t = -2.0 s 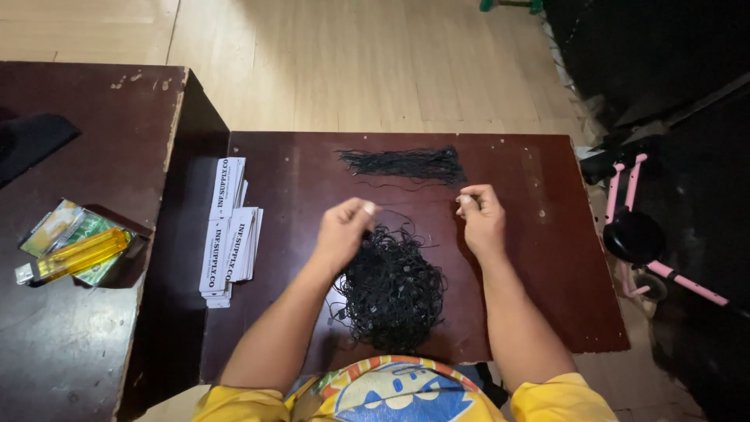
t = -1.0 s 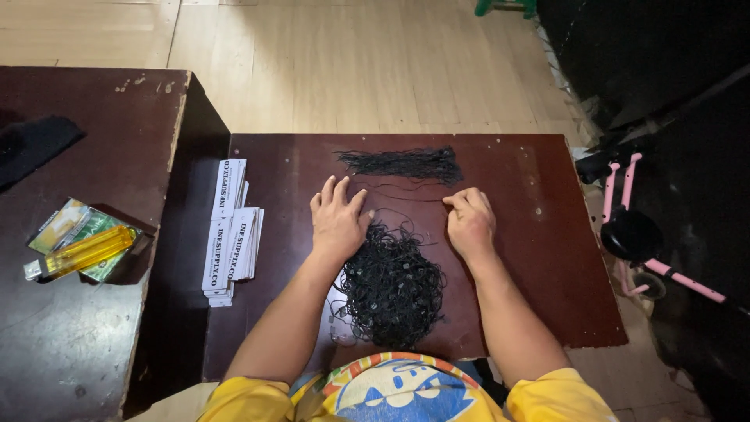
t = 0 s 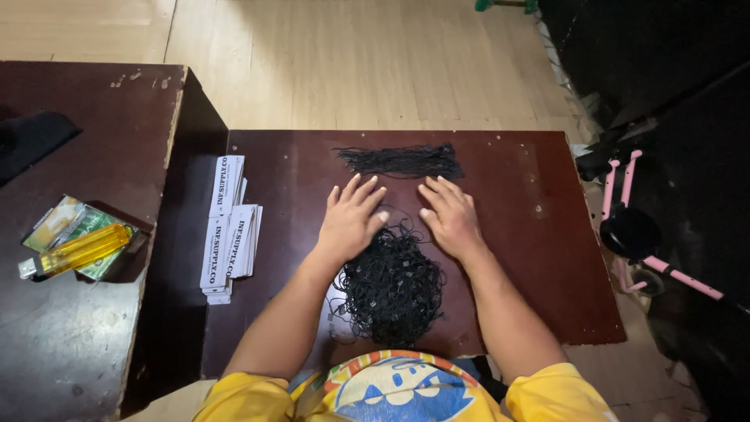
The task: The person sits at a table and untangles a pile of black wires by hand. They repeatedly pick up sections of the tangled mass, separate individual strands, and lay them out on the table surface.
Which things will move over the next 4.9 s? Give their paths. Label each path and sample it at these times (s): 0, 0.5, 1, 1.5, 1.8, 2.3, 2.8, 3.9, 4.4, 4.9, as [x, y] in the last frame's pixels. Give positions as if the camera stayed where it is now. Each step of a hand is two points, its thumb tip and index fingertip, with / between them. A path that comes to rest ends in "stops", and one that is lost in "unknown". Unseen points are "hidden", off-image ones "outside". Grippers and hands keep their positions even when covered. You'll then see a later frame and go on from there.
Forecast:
black wire strand: hidden hidden [393, 222] [392, 223] [393, 221] [392, 223] [393, 230] [409, 221] [401, 230] [412, 207]
left hand: [387, 216]/[384, 191] [352, 202]/[363, 192] [381, 222]/[382, 219] [374, 210]/[370, 213] [372, 205]/[371, 203] [383, 218]/[374, 218] [396, 231]/[393, 229] [371, 220]/[380, 219] [405, 250]/[404, 198] [363, 206]/[364, 206]
right hand: [422, 208]/[419, 187] [412, 234]/[407, 227] [407, 227]/[401, 226] [408, 224]/[402, 219] [407, 223]/[402, 216] [407, 222]/[401, 216] [394, 232]/[395, 230] [446, 196]/[447, 192] [408, 225]/[402, 224] [464, 196]/[464, 190]

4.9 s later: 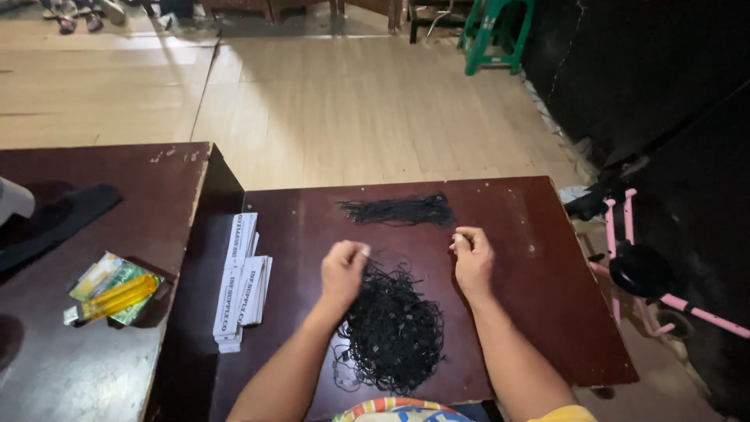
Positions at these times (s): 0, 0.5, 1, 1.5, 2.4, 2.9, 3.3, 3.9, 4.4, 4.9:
black wire strand: [409, 250] [402, 240] [404, 241] [401, 225] [396, 225] hidden hidden hidden hidden hidden
left hand: [365, 251]/[366, 251] [357, 246]/[352, 243] [365, 257]/[362, 239] [377, 254]/[355, 228] [377, 254]/[355, 229] [361, 254]/[367, 236] [393, 281]/[395, 268] [413, 285]/[408, 246] [400, 276]/[405, 277] [401, 274]/[404, 277]
right hand: [459, 238]/[458, 233] [451, 237]/[449, 230] [448, 245]/[446, 236] [440, 247]/[447, 230] [431, 252]/[428, 236] [414, 287]/[406, 280] [418, 272]/[415, 272] [416, 274]/[412, 268] [415, 263]/[409, 256] [419, 261]/[416, 264]

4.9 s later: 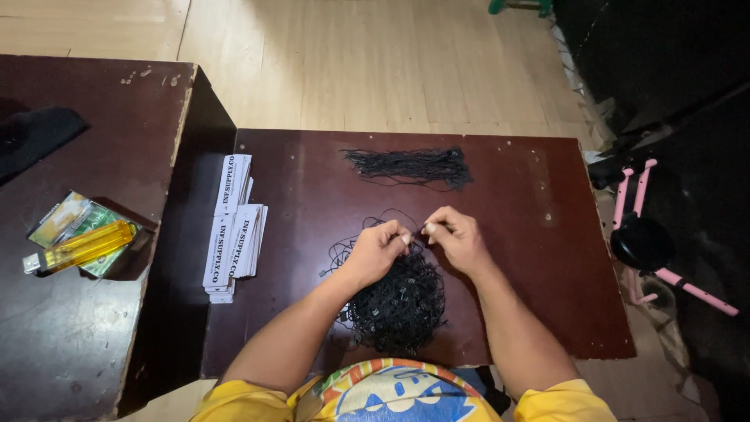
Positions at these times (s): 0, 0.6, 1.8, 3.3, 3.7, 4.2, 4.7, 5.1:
black wire strand: [417, 234] [418, 233] [415, 195] [408, 187] [408, 187] [408, 187] [408, 187] hidden
black wire strand: hidden hidden hidden hidden [397, 230] [402, 227] [406, 226] [414, 235]
left hand: [407, 238]/[410, 241] [420, 251]/[421, 222] [362, 207]/[367, 200] [390, 240]/[393, 219] [382, 233]/[390, 220] [382, 233]/[389, 220] [390, 229]/[395, 213] [417, 249]/[421, 219]
right hand: [428, 225]/[425, 228] [423, 228]/[425, 228] [475, 205]/[467, 197] [415, 235]/[403, 229] [402, 240]/[400, 238] [415, 237]/[411, 234] [416, 235]/[419, 230] [417, 235]/[422, 233]

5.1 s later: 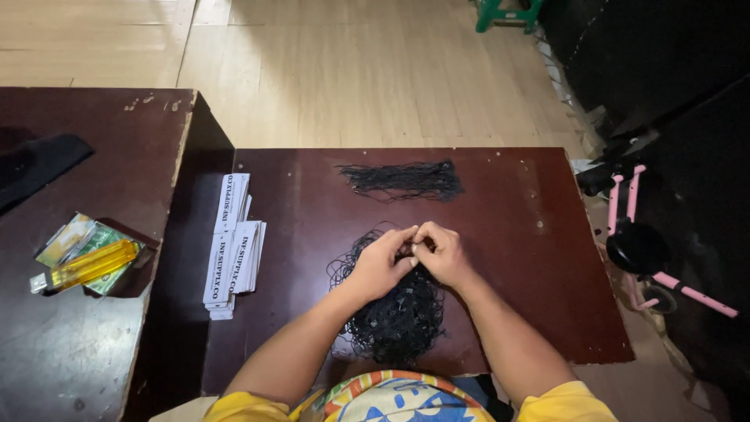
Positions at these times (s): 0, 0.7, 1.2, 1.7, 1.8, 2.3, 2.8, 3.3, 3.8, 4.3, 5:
black wire strand: [410, 245] [412, 243] [407, 242] [406, 242] [406, 242] [406, 244] [405, 245] [415, 226] [402, 214] [398, 212] [405, 210]
left hand: [414, 259]/[417, 230] [401, 252]/[403, 247] [397, 246]/[393, 232] [404, 255]/[403, 244] [403, 255]/[402, 244] [405, 254]/[406, 238] [409, 261]/[401, 257] [391, 241]/[394, 245] [356, 220]/[355, 220] [343, 219]/[344, 207] [391, 246]/[381, 221]
right hand: [413, 245]/[418, 243] [424, 233]/[422, 232] [421, 233]/[418, 229] [414, 235]/[408, 233] [414, 236]/[408, 234] [412, 239]/[408, 239] [411, 239]/[408, 238] [444, 219]/[443, 219] [453, 214]/[452, 212] [456, 218]/[452, 212] [435, 227]/[432, 221]

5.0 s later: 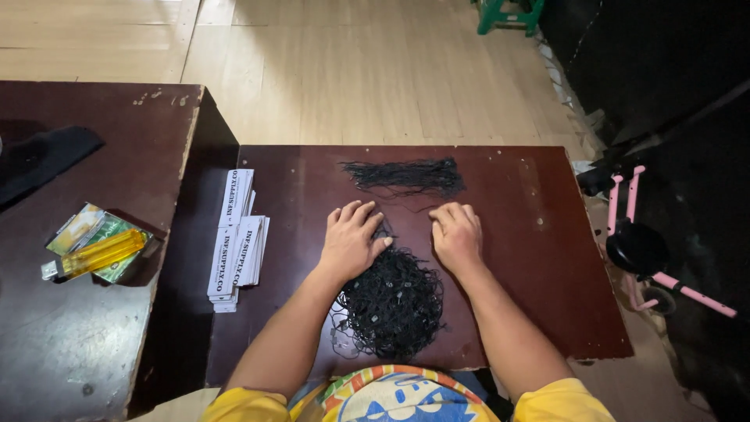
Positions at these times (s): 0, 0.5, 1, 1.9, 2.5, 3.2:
left hand: [391, 240]/[381, 216] [387, 243]/[382, 221] [394, 255]/[394, 233] [368, 236]/[372, 229] [366, 227]/[370, 224] [383, 248]/[377, 245]
right hand: [435, 223]/[432, 216] [429, 223]/[429, 205] [416, 231]/[413, 216] [403, 246]/[397, 239] [414, 230]/[413, 235] [411, 232]/[407, 229]

